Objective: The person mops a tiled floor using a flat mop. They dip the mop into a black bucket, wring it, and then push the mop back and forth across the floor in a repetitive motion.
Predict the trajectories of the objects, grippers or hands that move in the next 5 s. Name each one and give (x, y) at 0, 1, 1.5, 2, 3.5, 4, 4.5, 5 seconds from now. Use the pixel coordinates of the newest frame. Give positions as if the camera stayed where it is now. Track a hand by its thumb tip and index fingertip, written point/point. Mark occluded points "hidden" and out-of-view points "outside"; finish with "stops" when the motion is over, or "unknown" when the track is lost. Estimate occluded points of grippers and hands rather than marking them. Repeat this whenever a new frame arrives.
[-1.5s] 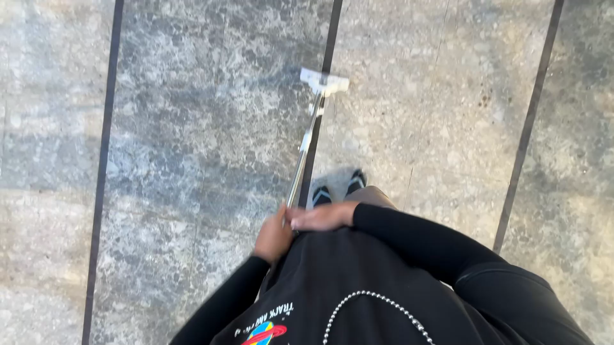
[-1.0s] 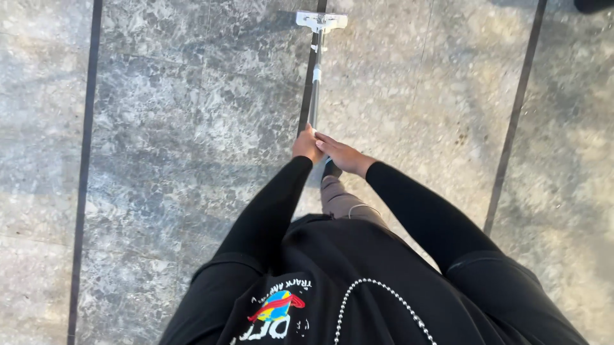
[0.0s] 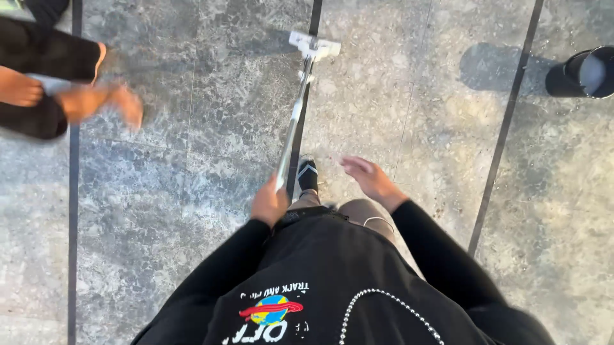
white mop with metal handle: (296, 111) (328, 18) (368, 112) (447, 102) outside outside outside outside
left hand: (281, 191)/(273, 174) (311, 102)/(301, 89) (382, 148)/(373, 133) (450, 191)/(430, 169) outside outside outside outside
right hand: (347, 167)/(342, 159) (467, 9)/(456, 16) (404, 63)/(395, 77) (489, 117)/(501, 128) outside/(609, 223) outside outside outside

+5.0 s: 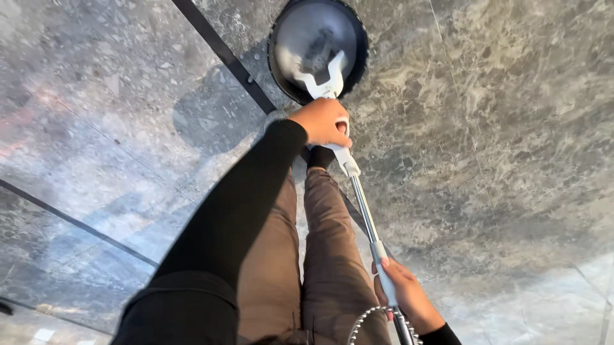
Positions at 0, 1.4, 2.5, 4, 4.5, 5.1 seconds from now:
white mop with metal handle: (361, 196) (388, 268) (410, 243) (5, 343) outside outside
left hand: (345, 144)/(334, 130) (309, 203)/(307, 214) (336, 166)/(348, 175) outside/(16, 284) outside outside
right hand: (384, 260)/(375, 271) outside outside outside outside outside

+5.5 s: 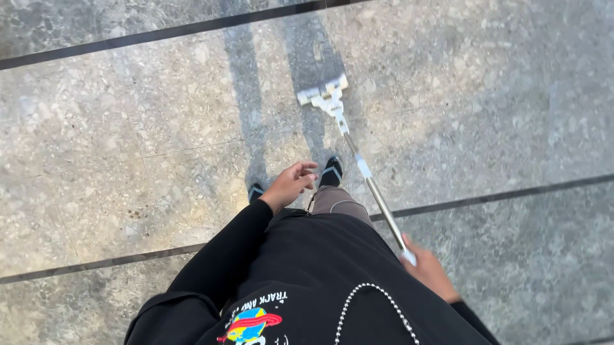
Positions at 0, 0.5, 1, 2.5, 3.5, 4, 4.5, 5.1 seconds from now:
white mop with metal handle: (365, 168) (282, 90) (277, 200) (232, 77) (219, 275) (180, 134) (164, 119) (156, 285)
left hand: (311, 177)/(316, 167) (240, 207)/(248, 195) (261, 271)/(279, 254) (183, 202)/(193, 179) (224, 340)/(245, 328) (182, 228)/(195, 203) (151, 198)/(163, 179) (186, 329)/(198, 327)
right hand: (400, 255)/(402, 230) (290, 148)/(291, 143) (281, 274)/(289, 257) (242, 143)/(256, 129) outside/(238, 337) (200, 200)/(210, 187) (186, 195)/(196, 179) outside

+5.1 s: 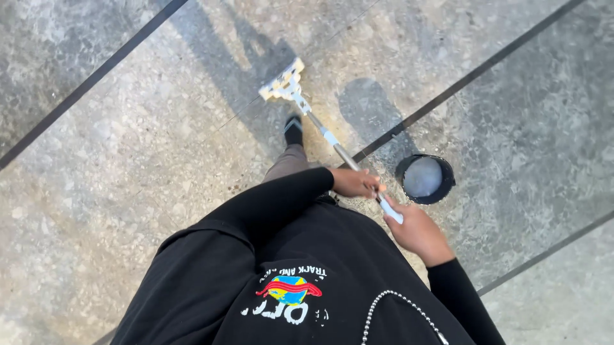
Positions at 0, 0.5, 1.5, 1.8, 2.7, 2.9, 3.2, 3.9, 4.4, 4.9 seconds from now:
white mop with metal handle: (330, 138) (297, 118) (218, 73) (261, 157) (150, 73) (110, 40) (132, 81) (212, 227) (111, 130) (68, 86)
left hand: (373, 194)/(379, 194) (343, 194)/(354, 173) (251, 140)/(254, 128) (301, 200)/(311, 190) (195, 141)/(202, 124) (151, 124)/(157, 106) (169, 157)/(172, 134) (244, 282)/(263, 262) (164, 219)/(168, 191) (79, 187)/(82, 163)
right hand: (385, 216)/(383, 195) (347, 189)/(350, 181) (271, 141)/(275, 127) (310, 234)/(313, 216) (201, 133)/(206, 126) (164, 96)/(173, 87) (186, 141)/(194, 130) (255, 307)/(264, 286) (158, 187)/(168, 175) (124, 146)/(133, 133)

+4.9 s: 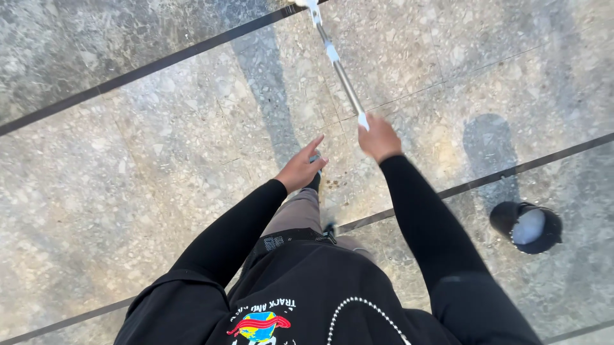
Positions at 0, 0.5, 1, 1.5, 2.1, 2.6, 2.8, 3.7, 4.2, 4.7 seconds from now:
white mop with metal handle: (332, 53) (359, 215) (340, 219) (270, 83) (280, 186) (297, 291) (294, 277) (195, 128) (226, 276) (219, 289)
left hand: (327, 161)/(322, 135) (370, 258)/(377, 240) (372, 307)/(382, 283) (278, 191)/(276, 166) (297, 244)/(302, 223) outside/(342, 343) outside/(326, 330) (185, 237)/(192, 216) (257, 329)/(268, 306) outside/(263, 341)
right hand: (360, 129)/(367, 118) (388, 310)/(392, 292) (368, 303)/(368, 291) (296, 147)/(303, 138) (307, 268)/(315, 250) outside outside/(334, 342) (229, 193)/(238, 183) outside/(263, 335) outside

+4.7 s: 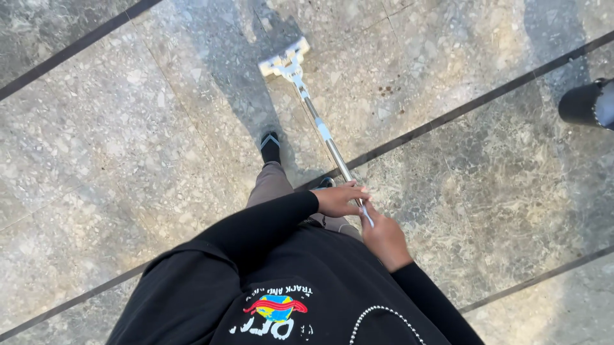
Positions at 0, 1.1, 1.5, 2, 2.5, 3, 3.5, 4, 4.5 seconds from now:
white mop with metal handle: (323, 130) (222, 43) (255, 172) (209, 138) outside (155, 100) (174, 229) (115, 138) (51, 56)
left hand: (361, 214)/(370, 198) (231, 128)/(235, 109) (281, 228)/(293, 213) (254, 219)/(264, 196) (133, 140)/(138, 118) (153, 180)/(161, 160) (208, 285)/(226, 268) (142, 240)/(157, 214) (44, 179)/(54, 160)
right hand: (362, 214)/(364, 202) (266, 126)/(274, 112) (289, 263)/(297, 242) (245, 219)/(249, 209) (164, 70)/(175, 63) (194, 179)/(205, 163) (204, 318)/(217, 297) (153, 211)/(165, 197) (99, 127)/(113, 113)

